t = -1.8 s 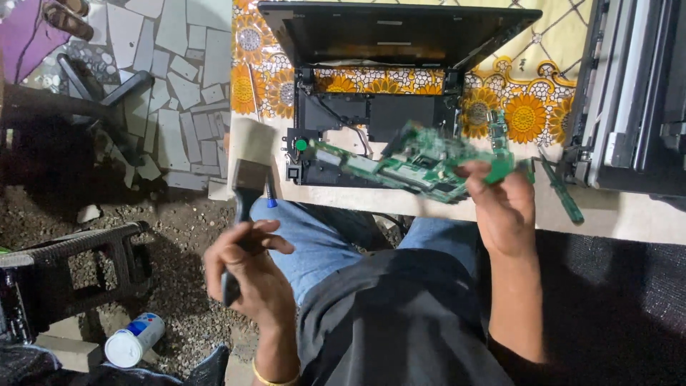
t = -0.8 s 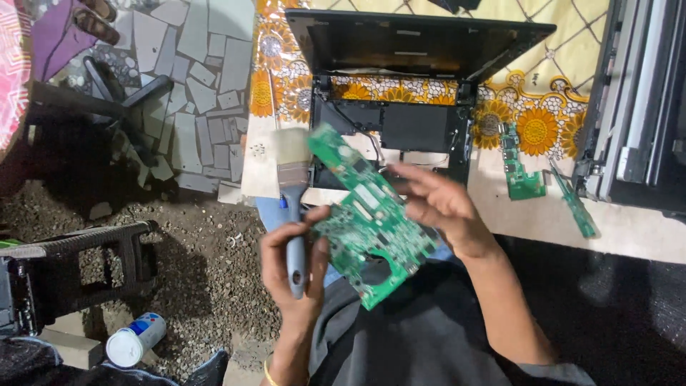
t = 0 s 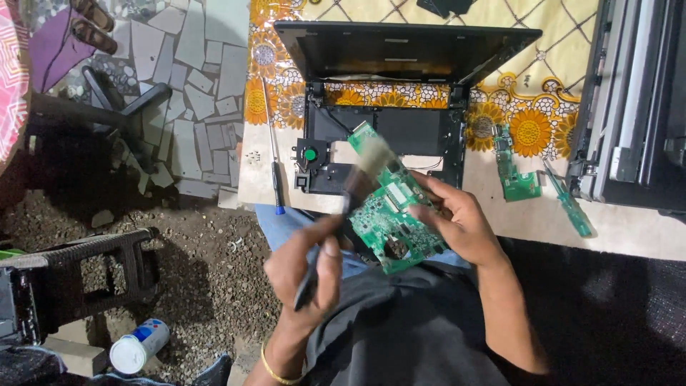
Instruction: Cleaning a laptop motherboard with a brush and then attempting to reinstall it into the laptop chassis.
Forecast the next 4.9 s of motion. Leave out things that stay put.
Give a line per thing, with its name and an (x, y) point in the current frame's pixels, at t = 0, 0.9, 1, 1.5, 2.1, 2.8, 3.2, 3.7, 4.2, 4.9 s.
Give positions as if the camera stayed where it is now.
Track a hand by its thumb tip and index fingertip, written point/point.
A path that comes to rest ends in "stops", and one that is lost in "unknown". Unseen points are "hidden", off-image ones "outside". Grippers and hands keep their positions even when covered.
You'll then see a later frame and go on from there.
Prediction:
green laptop motherboard: (394, 212) (395, 197) (398, 195) (402, 184) (413, 177) (411, 183) (411, 183) (412, 184) (418, 185) (411, 194)
paintbrush with dark handle: (347, 204) (386, 225) (385, 219) (404, 217) (429, 258) (424, 265) (418, 259) (421, 243) (419, 252) (402, 246)
left hand: (329, 241)/(337, 218) (365, 244)/(379, 238) (372, 241)/(382, 231) (387, 241)/(395, 233) (419, 272)/(424, 273) (410, 279)/(417, 279) (403, 269)/(408, 278) (423, 278)/(423, 266) (404, 295)/(397, 292) (398, 284)/(392, 286)
right hand: (411, 212)/(407, 172) (445, 171)/(419, 168) (446, 168)/(418, 164) (456, 164)/(425, 160) (447, 159)/(443, 142) (446, 166)/(442, 148) (447, 167)/(442, 149) (448, 167)/(444, 151) (455, 168)/(450, 151) (446, 177)/(439, 161)

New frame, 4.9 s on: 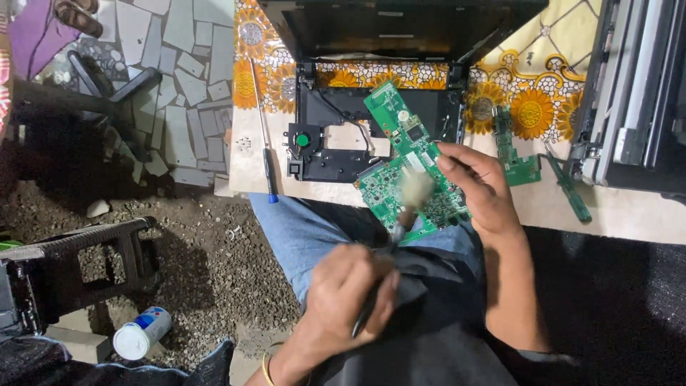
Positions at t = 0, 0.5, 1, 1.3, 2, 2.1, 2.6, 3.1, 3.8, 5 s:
green laptop motherboard: (407, 180) (408, 204) (410, 199) (409, 198) (427, 183) (430, 181) (434, 176) (430, 173) (433, 173) (567, 243)
paintbrush with dark handle: (397, 236) (373, 205) (388, 216) (368, 197) (371, 226) (365, 225) (368, 226) (389, 235) (358, 250) (457, 185)
left hand: (392, 275)/(386, 277) (350, 252)/(362, 261) (375, 255)/(377, 257) (358, 242)/(362, 240) (372, 262)/(367, 262) (366, 262)/(357, 272) (361, 255)/(359, 265) (381, 272)/(383, 264) (346, 275)/(345, 279) (436, 219)/(437, 194)
right hand: (444, 163)/(436, 146) (437, 186)/(427, 170) (438, 182)/(429, 167) (438, 180)/(429, 164) (459, 171)/(455, 153) (462, 170)/(458, 152) (466, 163)/(463, 144) (466, 165)/(457, 148) (472, 158)/(470, 142) (605, 256)/(613, 223)

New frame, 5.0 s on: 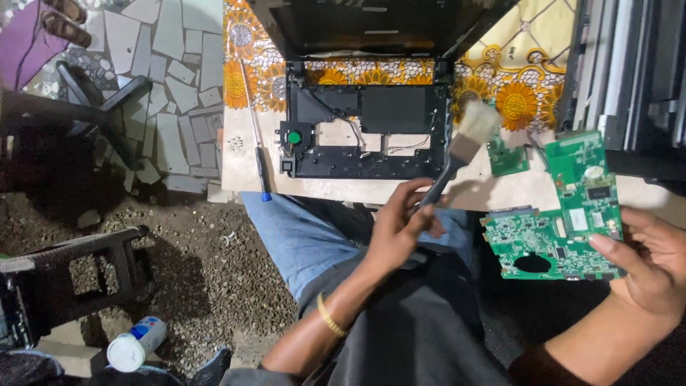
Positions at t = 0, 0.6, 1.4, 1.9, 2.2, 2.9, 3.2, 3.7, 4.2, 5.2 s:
green laptop motherboard: (560, 227) (542, 229) (567, 227) (511, 198) (395, 159) (465, 153) (441, 159) (435, 166) (415, 169) (389, 210)
paintbrush with dark handle: (450, 169) (466, 151) (493, 167) stops
laptop cooling fan: (294, 137) (294, 137) (294, 137) (294, 137) (294, 137) (294, 137) (297, 133) (279, 141) (351, 192) (376, 153)
left hand: (431, 207)/(432, 183) (468, 211)/(467, 172) (456, 207)/(470, 177) (472, 236)/(470, 213) (388, 181)/(367, 224) (339, 190)/(347, 188) (292, 132)/(267, 118) (270, 132)/(265, 122) (343, 202)/(327, 192) (361, 147)/(346, 108)
right hand: (596, 238)/(603, 206) (575, 240)/(580, 210) (606, 239)/(617, 209) (531, 216)/(547, 191) (401, 211)/(389, 208) (498, 156)/(496, 145) (479, 158)/(477, 150) (472, 166)/(468, 154) (449, 168)/(441, 154) (441, 154)/(400, 162)

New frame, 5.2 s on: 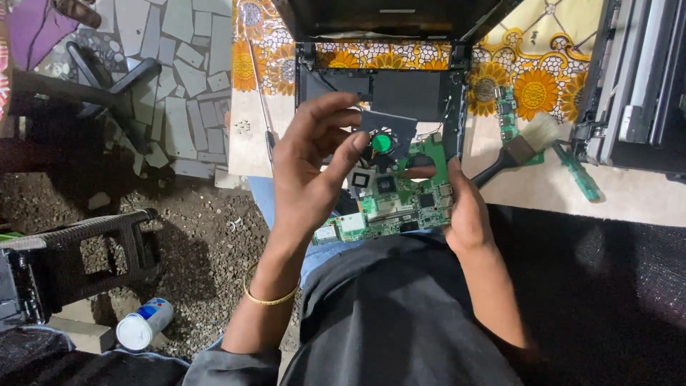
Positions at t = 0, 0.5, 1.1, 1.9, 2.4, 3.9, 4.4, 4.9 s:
green laptop motherboard: (394, 202) (392, 201) (395, 208) (421, 207) (409, 211) (405, 170) (382, 208) (398, 169)
laptop cooling fan: (382, 143) (366, 153) (406, 181) (413, 189) (395, 174) (261, 231) (283, 219) (310, 231)
left hand: (367, 136)/(352, 95) (354, 153)/(342, 117) (403, 169)/(418, 152) (413, 203)/(423, 152) (411, 179)/(403, 147) (234, 205)/(261, 195) (288, 186)/(297, 162) (313, 200)/(322, 209)
right hand: (450, 146)/(408, 153) (437, 162)/(409, 155) (447, 159)/(418, 151) (436, 158)/(410, 160) (433, 157)/(398, 159) (453, 166)/(436, 150) (417, 226)/(410, 207) (486, 160)/(448, 152)

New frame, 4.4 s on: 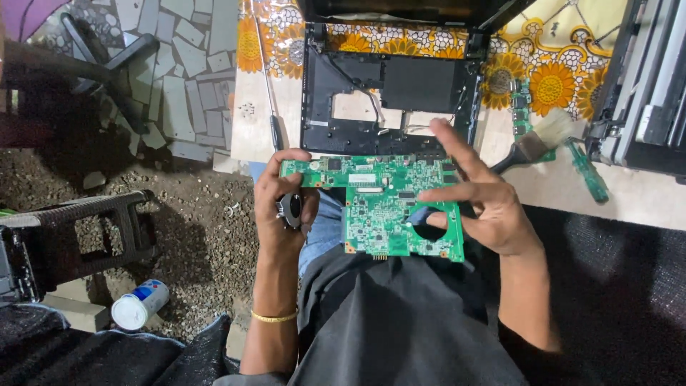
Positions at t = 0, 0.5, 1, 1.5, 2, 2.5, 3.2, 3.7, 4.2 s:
green laptop motherboard: (391, 202) (408, 162) (429, 130) (424, 139) (390, 176) (389, 178) (390, 198) stops
laptop cooling fan: (289, 209) (314, 221) (332, 234) (302, 205) (352, 137) (343, 129) (375, 161) (373, 161) (376, 155)
left hand: (295, 175)/(304, 150) (319, 190)/(327, 200) (320, 199)/(346, 202) (296, 199)/(283, 183) (343, 140)/(326, 108) (348, 142)/(325, 112) (373, 156)/(373, 135) (367, 151)/(365, 135) (356, 150)/(361, 133)
right hand: (426, 221)/(422, 202) (499, 157)/(460, 146) (462, 161)/(460, 143) (456, 164)/(454, 157) (416, 191)/(425, 200) (410, 184)/(421, 198) (407, 188)/(414, 198) (405, 185)/(417, 201) (408, 184)/(415, 194)

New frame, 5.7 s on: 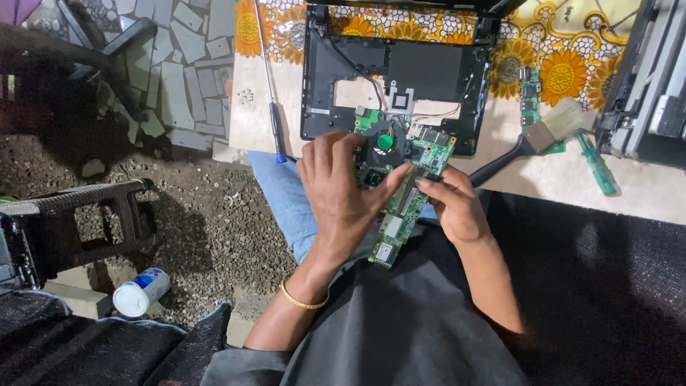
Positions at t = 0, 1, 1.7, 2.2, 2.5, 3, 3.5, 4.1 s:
green laptop motherboard: (402, 182) (393, 189) (396, 190) (395, 188) (390, 191) (389, 196) (390, 198) (398, 196)
laptop cooling fan: (385, 143) (391, 142) (382, 136) (375, 148) (372, 161) (376, 163) (373, 161) (379, 152)
left hand: (408, 167)/(362, 143) (385, 130)/(386, 119) (335, 156)/(339, 130) (329, 142)/(314, 106) (356, 121)/(352, 99) (366, 120)/(375, 108) (359, 119)/(372, 100) (351, 111)/(357, 106)
right hand: (411, 173)/(426, 189) (418, 184)/(411, 174) (411, 178)/(423, 188) (408, 177)/(424, 196) (407, 179)/(415, 196) (404, 187)/(407, 192) (405, 188)/(407, 188) (425, 186)/(416, 177)

